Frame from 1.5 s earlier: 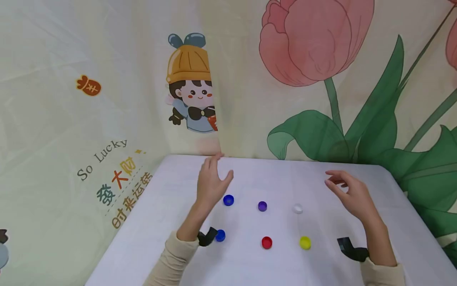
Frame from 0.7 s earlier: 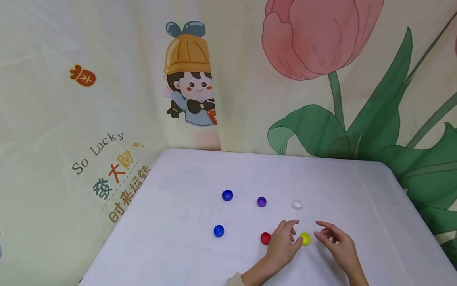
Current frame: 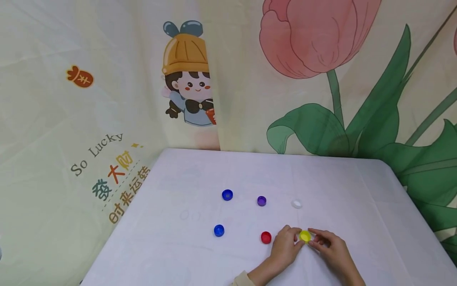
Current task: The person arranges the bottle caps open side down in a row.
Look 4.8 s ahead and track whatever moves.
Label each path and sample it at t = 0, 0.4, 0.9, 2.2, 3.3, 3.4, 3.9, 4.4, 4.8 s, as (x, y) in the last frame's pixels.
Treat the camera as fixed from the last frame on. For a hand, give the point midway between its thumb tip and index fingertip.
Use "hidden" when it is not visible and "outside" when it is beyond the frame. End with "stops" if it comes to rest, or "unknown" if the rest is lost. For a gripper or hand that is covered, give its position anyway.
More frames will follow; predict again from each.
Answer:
yellow bottle cap: (305, 236) (306, 235) (309, 226) (308, 222) (312, 224) (312, 224) (311, 221) (312, 222) (315, 229)
left hand: (289, 233) (291, 232) (294, 223) (291, 221) (296, 220) (296, 221) (295, 219) (296, 220) (299, 227)
right hand: (295, 233) (296, 233) (299, 223) (299, 220) (302, 218) (302, 218) (301, 219) (302, 220) (305, 228)

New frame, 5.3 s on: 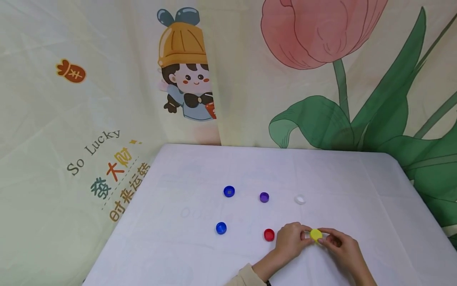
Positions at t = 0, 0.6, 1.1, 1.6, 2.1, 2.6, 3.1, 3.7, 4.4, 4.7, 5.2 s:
red bottle cap: (269, 234) (269, 234) (269, 234) (269, 234) (270, 233) (272, 232) (285, 217) (287, 216) (285, 218) (285, 218) (284, 214)
left hand: (299, 232) (298, 232) (274, 217) (255, 225) (255, 231) (259, 228) (269, 214) (271, 212) (268, 215) (268, 214) (266, 211)
right hand: (304, 231) (304, 233) (296, 222) (264, 226) (259, 232) (262, 229) (274, 216) (277, 215) (274, 217) (274, 217) (273, 222)

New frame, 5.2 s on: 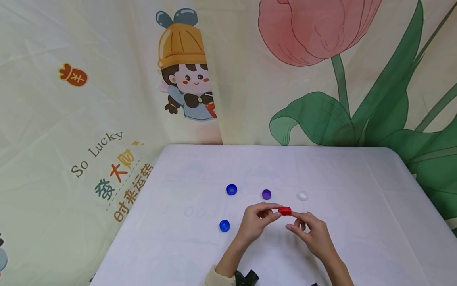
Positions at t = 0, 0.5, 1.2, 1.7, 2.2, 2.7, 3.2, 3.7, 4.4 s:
red bottle cap: (285, 211) (288, 219) (287, 217) (286, 215) (280, 218) (280, 228) stops
left hand: (268, 209) (271, 216) (271, 214) (270, 213) (266, 216) (265, 225) (266, 226) (260, 217) (213, 210)
right hand: (275, 219) (278, 217) (278, 216) (277, 215) (271, 218) (270, 227) (271, 228) (268, 221) (229, 216)

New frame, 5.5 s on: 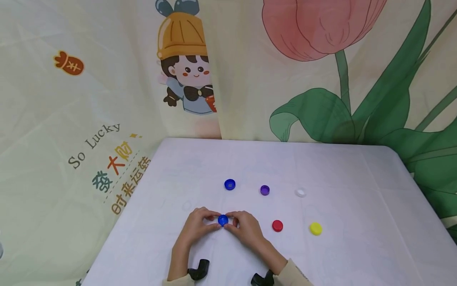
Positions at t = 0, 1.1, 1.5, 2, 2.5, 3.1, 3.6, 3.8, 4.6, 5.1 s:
blue bottle cap: (223, 220) (246, 205) (248, 206) (250, 207) (251, 207) (251, 208) (253, 214) (253, 213) (249, 212) (238, 208)
left hand: (209, 218) (232, 206) (233, 203) (235, 206) (236, 205) (236, 207) (237, 213) (237, 212) (235, 210) (224, 207)
right hand: (213, 218) (237, 205) (239, 205) (240, 206) (241, 206) (241, 214) (243, 213) (243, 212) (240, 210) (230, 207)

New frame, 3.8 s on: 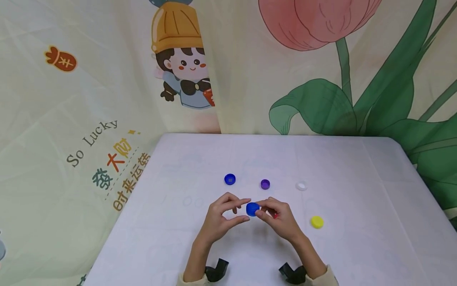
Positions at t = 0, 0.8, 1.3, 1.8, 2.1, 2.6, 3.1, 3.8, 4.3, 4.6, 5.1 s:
blue bottle cap: (252, 209) (249, 207) (238, 204) (233, 213) (233, 215) stops
dark blue bottle cap: (230, 179) (230, 179) (230, 179) (230, 179) (230, 179) (230, 179) (230, 179) (230, 179) (231, 182) (235, 175) (245, 173)
left hand: (237, 208) (234, 206) (224, 203) (219, 212) (219, 214) (219, 214) (213, 192) (214, 178) (217, 180) (221, 174) (227, 173)
right hand: (243, 208) (239, 206) (229, 203) (223, 211) (223, 214) (225, 215) (231, 192) (222, 175) (222, 180) (225, 174) (234, 173)

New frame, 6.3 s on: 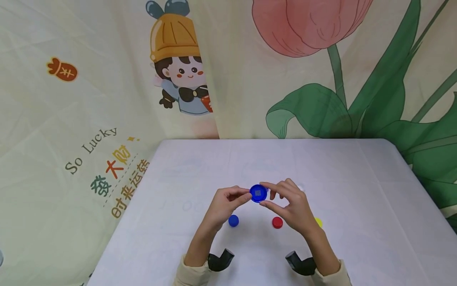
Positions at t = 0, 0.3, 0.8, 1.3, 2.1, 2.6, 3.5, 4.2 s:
dark blue bottle cap: (258, 193) (258, 193) (259, 192) (261, 197) (258, 195) (245, 179) (238, 187) (238, 191)
left hand: (240, 194) (241, 194) (241, 192) (244, 197) (242, 195) (230, 180) (225, 188) (235, 180)
right hand: (249, 194) (250, 194) (251, 198) (252, 196) (249, 194) (235, 179) (229, 187) (243, 175)

